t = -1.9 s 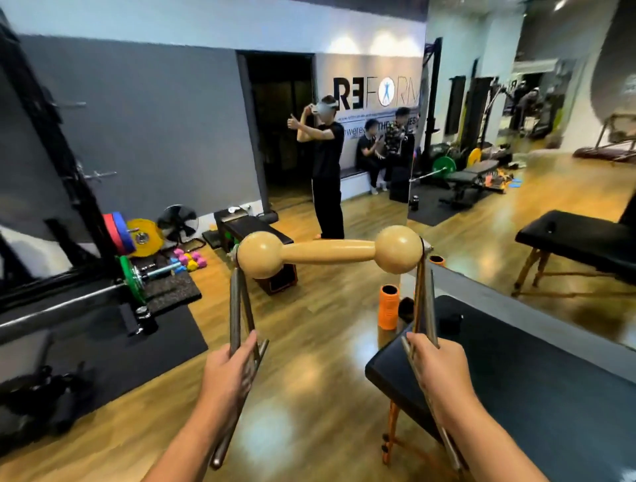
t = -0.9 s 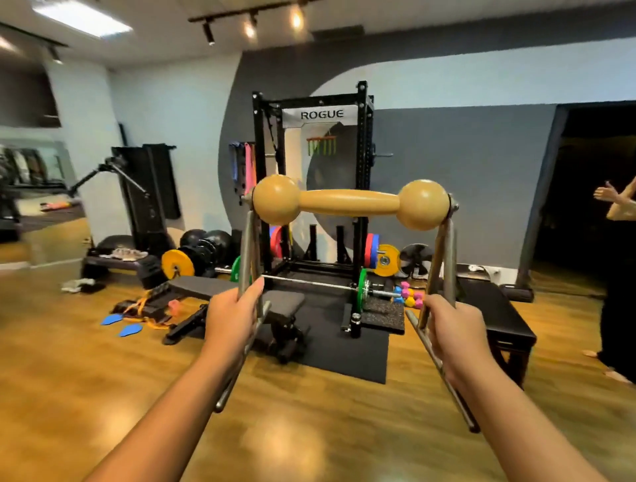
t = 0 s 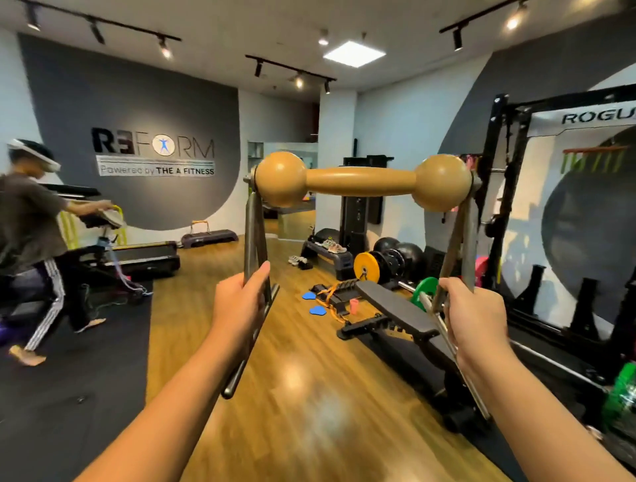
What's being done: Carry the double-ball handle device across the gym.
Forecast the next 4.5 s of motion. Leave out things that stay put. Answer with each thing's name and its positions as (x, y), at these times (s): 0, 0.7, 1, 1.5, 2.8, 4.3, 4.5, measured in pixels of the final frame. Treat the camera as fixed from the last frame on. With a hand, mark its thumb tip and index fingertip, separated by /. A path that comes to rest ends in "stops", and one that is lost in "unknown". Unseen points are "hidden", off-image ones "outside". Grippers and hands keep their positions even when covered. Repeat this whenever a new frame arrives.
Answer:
wooden double-ball handle device with metal legs: (361, 182) (236, 177) (192, 165) (188, 165) (168, 162) (180, 159) (184, 159)
left hand: (269, 266)/(258, 299) (165, 251)/(160, 278) (130, 220)/(124, 241) (141, 210)/(137, 223) (143, 185)/(141, 193) (164, 173)/(164, 178) (170, 172)/(169, 177)
right hand: (441, 277)/(442, 299) (300, 242)/(309, 249) (251, 224)/(257, 228) (236, 209)/(240, 215) (195, 188)/(195, 191) (196, 175)/(193, 176) (200, 174)/(198, 176)

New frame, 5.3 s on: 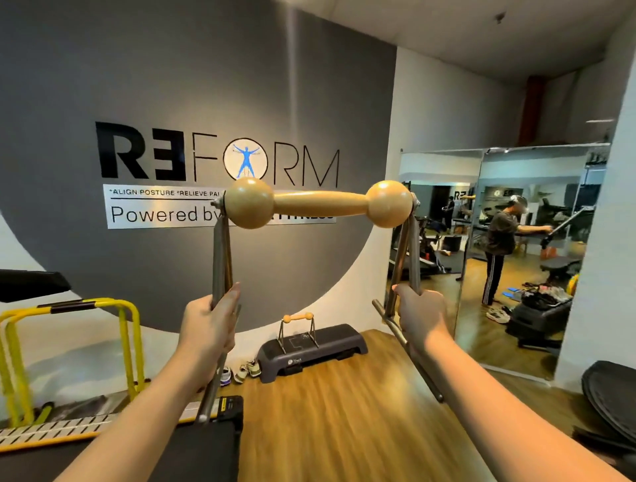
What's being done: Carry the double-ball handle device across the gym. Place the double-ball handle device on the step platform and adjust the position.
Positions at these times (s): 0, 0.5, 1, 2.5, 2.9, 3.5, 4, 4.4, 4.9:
wooden double-ball handle device with metal legs: (320, 205) (329, 201) (340, 202) (353, 226) (345, 242) (343, 277) (344, 304) (340, 313) (338, 317)
left hand: (235, 287)/(228, 314) (282, 249)/(280, 258) (311, 233)/(312, 240) (338, 237)/(338, 242) (329, 253)/(331, 253) (324, 284)/(327, 280) (327, 316)/(328, 310) (324, 322)/(326, 319) (323, 325)/(324, 325)
right hand: (400, 284)/(401, 298) (372, 250)/(374, 257) (370, 234)/(370, 239) (370, 240)/(370, 243) (361, 250)/(363, 251) (357, 286)/(357, 287) (356, 309)/(356, 307) (354, 319)/(352, 318) (350, 324)/(351, 323)

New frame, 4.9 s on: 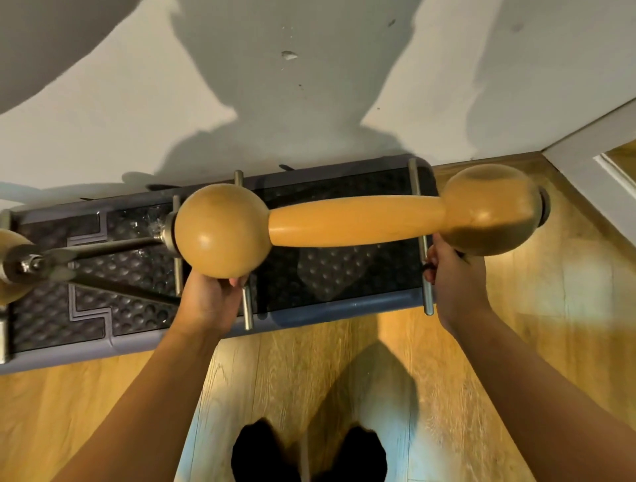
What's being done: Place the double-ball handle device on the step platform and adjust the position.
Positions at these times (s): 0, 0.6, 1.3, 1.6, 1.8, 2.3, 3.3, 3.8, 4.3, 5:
wooden double-ball handle device with metal legs: (355, 221) (352, 218) (348, 215) (348, 215) (348, 215) (348, 215) (350, 216) (309, 200) (289, 207) (274, 208)
wooden double-ball handle device with metal legs: (18, 266) (18, 266) (18, 266) (18, 266) (18, 266) (18, 266) outside outside outside outside
left hand: (230, 245)/(234, 256) (237, 251)/(237, 268) (222, 322)/(253, 311) (107, 442)/(165, 387) outside outside (6, 293)/outside outside outside outside
right hand: (432, 244)/(438, 254) (423, 237)/(424, 251) (401, 301)/(419, 275) (352, 380)/(353, 292) (297, 410)/(304, 267) (50, 397)/(111, 245) (318, 242)/(311, 233) (285, 227)/(269, 225) (265, 230)/(250, 227) (252, 235)/(236, 226)

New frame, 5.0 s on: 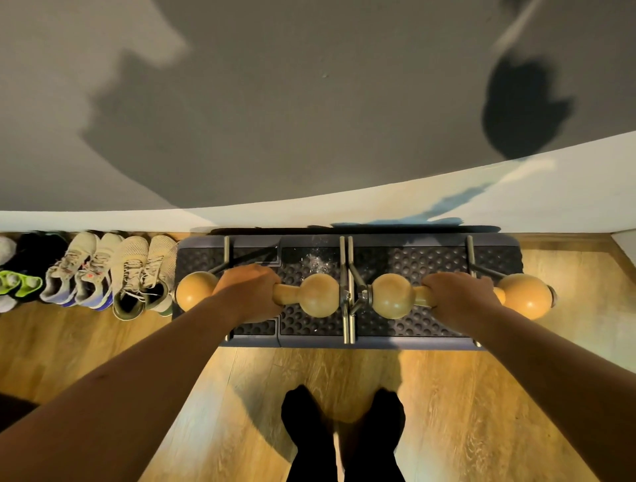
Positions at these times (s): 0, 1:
left hand: (284, 302)/(276, 300) (301, 326)/(291, 278)
right hand: (432, 304)/(427, 299) (441, 314)/(424, 261)

